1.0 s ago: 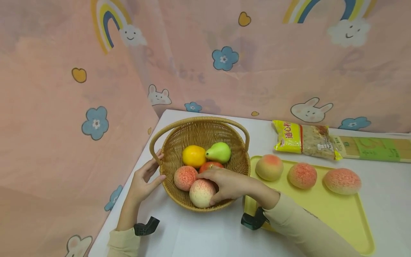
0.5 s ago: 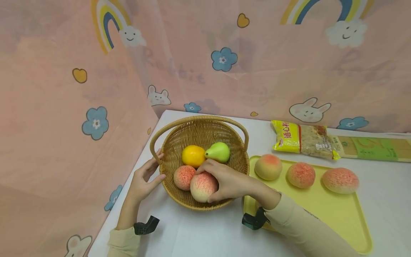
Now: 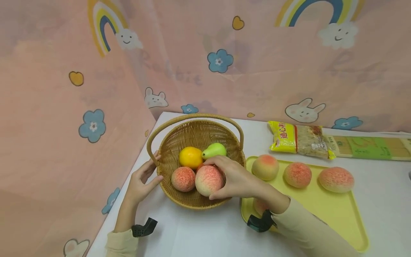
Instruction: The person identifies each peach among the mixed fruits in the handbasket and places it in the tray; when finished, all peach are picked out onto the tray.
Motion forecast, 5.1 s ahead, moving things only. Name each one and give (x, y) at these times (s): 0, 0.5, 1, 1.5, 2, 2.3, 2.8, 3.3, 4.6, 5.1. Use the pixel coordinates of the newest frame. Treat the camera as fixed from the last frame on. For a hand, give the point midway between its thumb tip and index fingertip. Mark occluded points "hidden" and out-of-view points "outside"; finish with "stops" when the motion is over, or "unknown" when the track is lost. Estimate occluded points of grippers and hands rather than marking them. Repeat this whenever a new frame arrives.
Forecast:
pink speckled peach: (209, 181) (243, 176) (298, 195) (304, 210) (302, 209) stops
right hand: (212, 180) (245, 175) (298, 193) (303, 206) (304, 203) (307, 202) (312, 198) (272, 181) (187, 163) (186, 179)

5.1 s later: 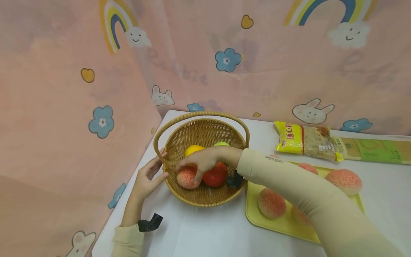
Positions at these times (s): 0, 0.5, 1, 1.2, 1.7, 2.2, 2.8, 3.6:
pink speckled peach: (188, 177) (188, 177) (189, 176) (188, 171) (198, 164) (261, 165) (346, 199) (352, 219)
right hand: (191, 177) (191, 179) (192, 176) (191, 171) (203, 162) (268, 163) (355, 196) (359, 213)

